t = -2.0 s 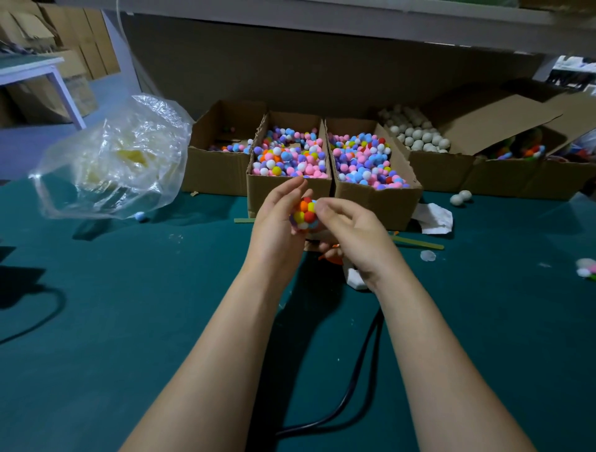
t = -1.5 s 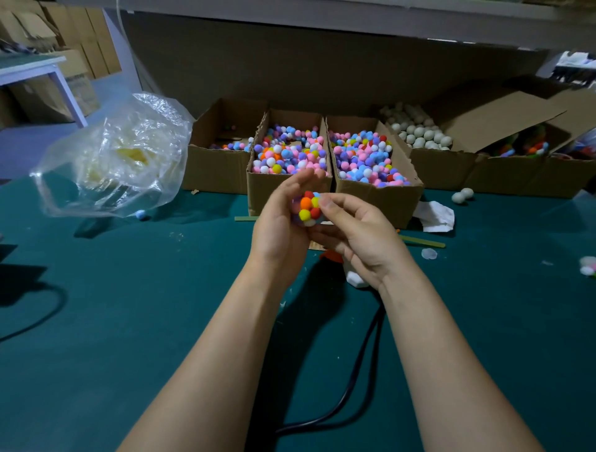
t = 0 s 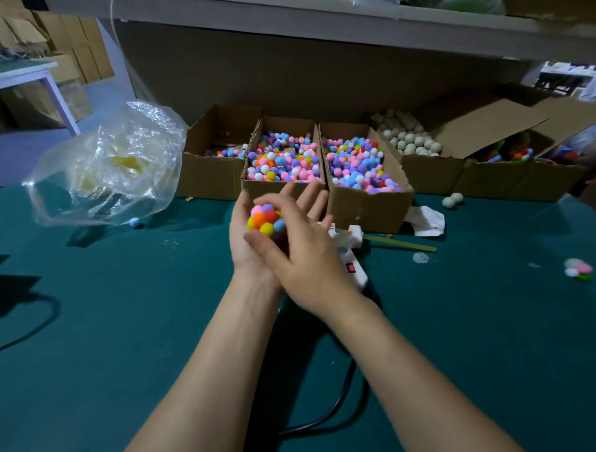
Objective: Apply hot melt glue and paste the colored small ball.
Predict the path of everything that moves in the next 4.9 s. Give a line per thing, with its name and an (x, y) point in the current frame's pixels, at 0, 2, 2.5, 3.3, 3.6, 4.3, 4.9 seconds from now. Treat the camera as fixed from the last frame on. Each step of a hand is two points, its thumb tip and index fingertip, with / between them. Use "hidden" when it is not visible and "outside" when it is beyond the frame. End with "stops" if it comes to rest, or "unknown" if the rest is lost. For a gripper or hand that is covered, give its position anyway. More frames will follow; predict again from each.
multicolored pom-pom cluster ball: (266, 222) hidden hidden (480, 143) (548, 166) (523, 142) hidden
cardboard box flap: (486, 126) (486, 126) (486, 126) (486, 126) (488, 124) (476, 102) (489, 125)

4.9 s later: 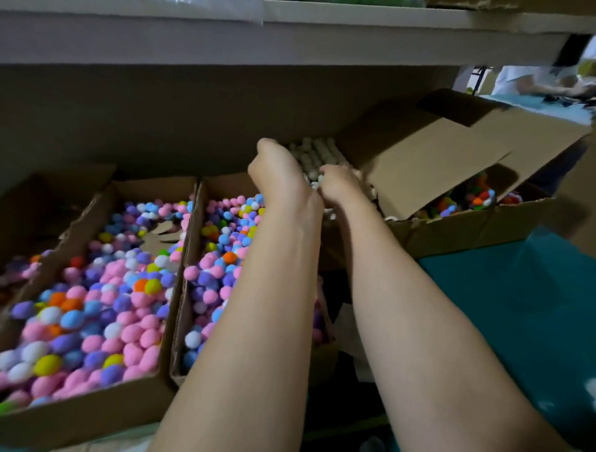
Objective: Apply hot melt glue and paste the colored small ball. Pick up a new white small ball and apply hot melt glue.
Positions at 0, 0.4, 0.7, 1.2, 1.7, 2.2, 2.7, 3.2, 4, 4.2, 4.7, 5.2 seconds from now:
white hot glue gun: outside outside outside outside outside (202, 439) (179, 448) outside outside outside outside outside
off-white core ball: hidden (347, 143) (274, 219) outside outside outside outside outside outside outside outside outside
left hand: (278, 150)/(285, 148) (277, 143)/(284, 142) (32, 195)/(59, 179) outside outside outside outside outside outside outside outside outside
right hand: (322, 181)/(323, 169) (345, 137)/(356, 131) (345, 203)/(368, 209) outside/(170, 450) outside outside outside outside outside outside outside outside

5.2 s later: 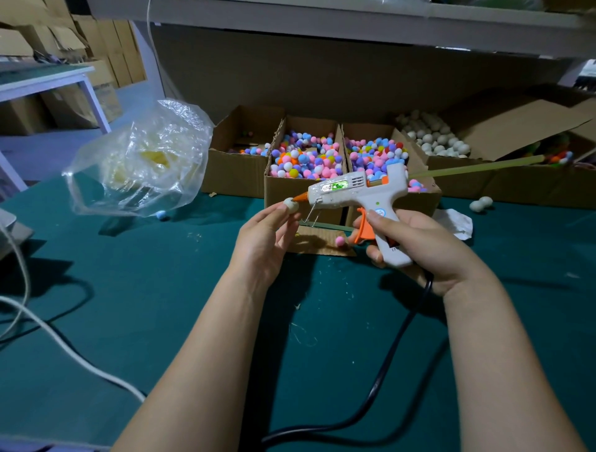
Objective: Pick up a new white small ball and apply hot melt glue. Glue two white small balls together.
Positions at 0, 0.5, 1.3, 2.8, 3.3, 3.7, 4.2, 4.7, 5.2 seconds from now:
white hot glue gun: (372, 195) (374, 195) (377, 195) (385, 194) (394, 229) (390, 261) (383, 270) (378, 268) (378, 268)
off-white core ball: (292, 205) (292, 204) (292, 205) (283, 198) (259, 178) (276, 182) (281, 209) (297, 202) (312, 207)
small white pom-pom: (364, 236) (364, 236) (364, 236) (364, 236) (364, 236) (364, 236) (364, 236) (368, 225) (372, 215)
left hand: (288, 207)/(290, 205) (290, 207)/(293, 208) (294, 204)/(290, 202) (282, 199)/(282, 195) (256, 180)/(259, 178) (273, 182)/(273, 182) (279, 207)/(279, 206) (292, 203)/(294, 201) (310, 207)/(313, 203)
right hand: (367, 210)/(350, 224) (366, 210)/(353, 224) (367, 209)/(356, 223) (375, 205)/(365, 219) (389, 224)/(389, 250) (391, 259)/(401, 296) (386, 256)/(417, 275) (367, 236)/(363, 230) (369, 209)/(362, 199)

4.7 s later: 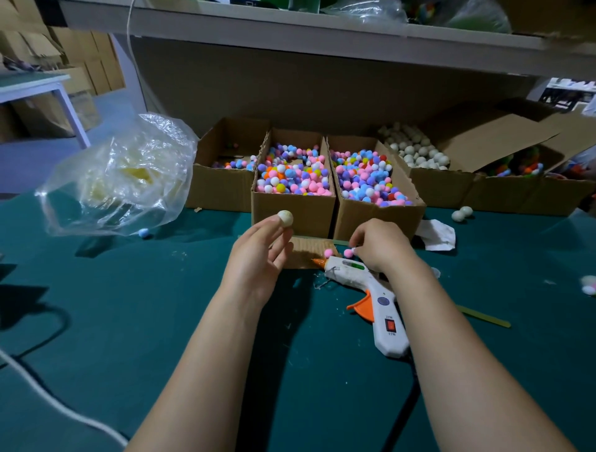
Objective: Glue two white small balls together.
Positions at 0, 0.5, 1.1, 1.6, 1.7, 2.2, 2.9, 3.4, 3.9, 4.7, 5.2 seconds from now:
off-white core ball: (285, 218) (300, 223) (313, 227) (312, 228) (314, 227) (292, 217) (212, 205) (227, 204) (232, 204) (263, 222) (264, 225)
small white pom-pom: (356, 239) (359, 229) (326, 223) (324, 227) (324, 227) (300, 210) (212, 195) (228, 194) (234, 194) (267, 213) (269, 216)
left hand: (280, 219)/(282, 217) (299, 223)/(301, 218) (311, 228)/(314, 223) (315, 228)/(312, 223) (317, 226)/(313, 221) (290, 217)/(293, 213) (215, 204)/(215, 201) (230, 204)/(229, 202) (235, 206)/(234, 203) (262, 223)/(262, 220) (264, 225)/(264, 225)
right hand: (355, 249)/(351, 243) (357, 223)/(350, 213) (328, 221)/(329, 217) (327, 223)/(324, 222) (328, 222)/(325, 220) (351, 224)/(346, 220) (316, 237)/(329, 244) (330, 248)/(329, 240) (317, 252)/(328, 247) (348, 229)/(342, 234) (321, 249)/(329, 242)

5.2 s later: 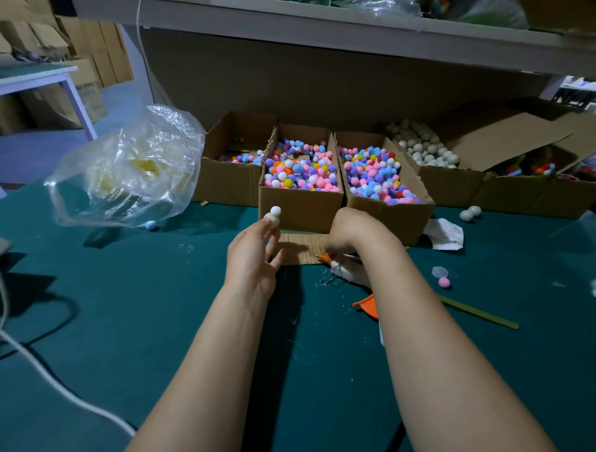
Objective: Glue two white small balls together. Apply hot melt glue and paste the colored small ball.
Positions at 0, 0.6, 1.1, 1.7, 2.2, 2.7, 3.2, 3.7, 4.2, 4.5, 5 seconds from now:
white hot glue gun: (363, 279) (363, 279) (363, 279) (392, 292) (503, 215) (375, 219) (405, 202) (380, 210) (372, 218) stops
off-white core ball: (271, 220) (271, 220) (273, 206) (279, 215) (289, 227) (275, 219) (270, 209) (278, 205) stops
small white pom-pom: (276, 211) (274, 211) (276, 196) (286, 209) (296, 221) (282, 214) (275, 199) (276, 195) (281, 195) stops
small cardboard scrap: (304, 249) (304, 249) (304, 249) (317, 253) (319, 249) (311, 249) (313, 259) stops
left hand: (271, 220)/(271, 219) (270, 220)/(270, 218) (272, 207)/(274, 205) (273, 213)/(276, 212) (284, 220)/(289, 224) (267, 213)/(270, 216) (266, 209)/(269, 208) (280, 207)/(283, 207) (281, 206)/(279, 204) stops
right hand: (327, 245)/(335, 239) (337, 246)/(339, 243) (394, 235)/(383, 238) (362, 310)/(401, 303) (435, 244)/(438, 247) (341, 234)/(344, 241) (363, 221)/(364, 224) (358, 227)/(340, 233) (348, 229)/(330, 255) (346, 226)/(333, 251) (348, 227)/(341, 254)

